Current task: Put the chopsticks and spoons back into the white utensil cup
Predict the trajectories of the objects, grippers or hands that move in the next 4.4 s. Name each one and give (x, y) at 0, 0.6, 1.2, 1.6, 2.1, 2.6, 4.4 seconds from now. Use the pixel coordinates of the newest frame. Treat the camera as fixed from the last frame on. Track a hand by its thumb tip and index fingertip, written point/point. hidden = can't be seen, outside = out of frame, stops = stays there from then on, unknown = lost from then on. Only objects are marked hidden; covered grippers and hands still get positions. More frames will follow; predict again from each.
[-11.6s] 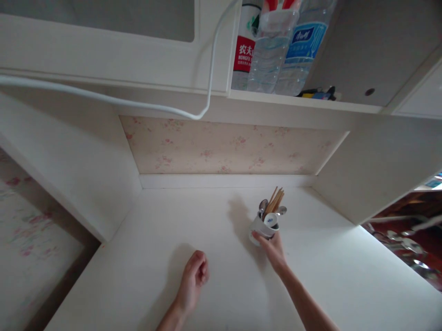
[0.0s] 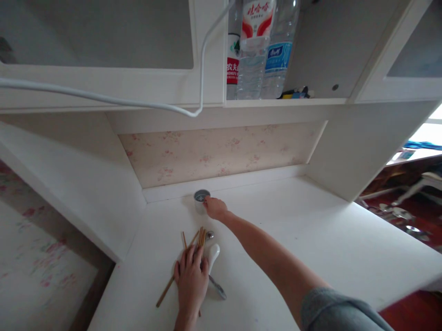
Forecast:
white utensil cup: (201, 200) (244, 232) (246, 237) (246, 236) (246, 236) (246, 236) (255, 249)
wooden chopstick: (185, 245) (188, 242) (196, 270) (196, 270) (194, 250) (232, 205) (252, 229)
wooden chopstick: (173, 279) (176, 274) hidden hidden hidden (186, 262) (186, 262)
slender metal spoon: (207, 238) (208, 239) (201, 252) stops
white ceramic spoon: (212, 257) (218, 259) (221, 261) stops
left hand: (202, 259)/(202, 247) (208, 261)/(207, 249) (190, 253)/(190, 250) (194, 258)/(194, 267) (193, 241)/(194, 251) (232, 204)/(231, 207) (264, 264)/(247, 239)
right hand: (204, 205)/(206, 202) (251, 235)/(247, 232) (258, 248)/(253, 239) (267, 255)/(266, 246) (264, 254)/(262, 246) (264, 253)/(261, 247) (203, 262)/(199, 263)

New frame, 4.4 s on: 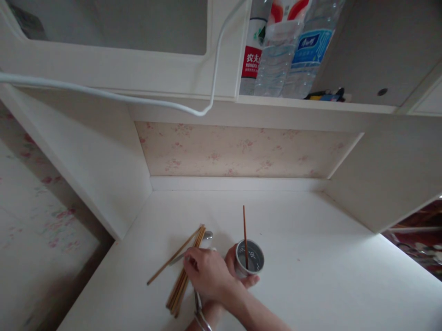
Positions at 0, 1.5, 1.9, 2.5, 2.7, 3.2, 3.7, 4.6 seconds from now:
wooden chopstick: hidden (209, 216) (257, 218) (254, 239) (251, 241) (248, 242) stops
right hand: (190, 260)/(187, 261) (211, 213)/(210, 204) (261, 213)/(264, 201) (256, 225)/(252, 221) (252, 227)/(246, 224) (251, 233)/(245, 231) (247, 284)/(251, 252) (244, 278)/(251, 250)

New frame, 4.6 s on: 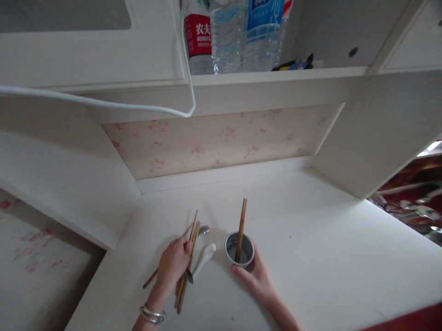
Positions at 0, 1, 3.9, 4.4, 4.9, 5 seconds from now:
white utensil cup: (240, 250) (234, 258) (231, 260) stops
wooden chopstick: (189, 243) (223, 220) (230, 238) stops
wooden chopstick: hidden hidden (189, 251) (245, 216) (238, 235) (236, 236)
left hand: (189, 241)/(188, 249) (223, 221)/(225, 224) (239, 289)/(234, 271) (239, 287)/(231, 245) stops
right hand: (234, 266)/(241, 238) (229, 277)/(233, 243) (186, 259)/(182, 251) (237, 222)/(242, 207) (234, 231)/(234, 232) (233, 232)/(232, 235)

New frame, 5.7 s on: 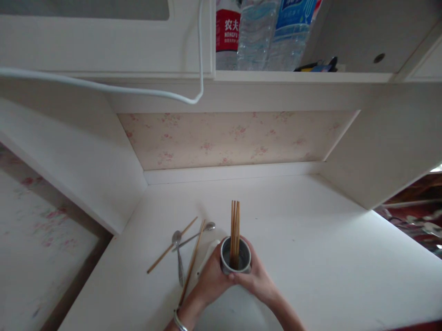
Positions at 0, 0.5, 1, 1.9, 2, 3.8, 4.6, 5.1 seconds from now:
wooden chopstick: (192, 263) (194, 262) (194, 250) (237, 231) (237, 231) (213, 221) (213, 221) hidden
wooden chopstick: (172, 245) (172, 245) (172, 245) (172, 245) (172, 245) hidden (188, 208) (205, 193)
left hand: (247, 280)/(239, 243) (203, 246)/(203, 247) (199, 232)/(199, 237) (236, 227)/(239, 230) (235, 228)/(238, 231) (227, 253)/(231, 237) unknown

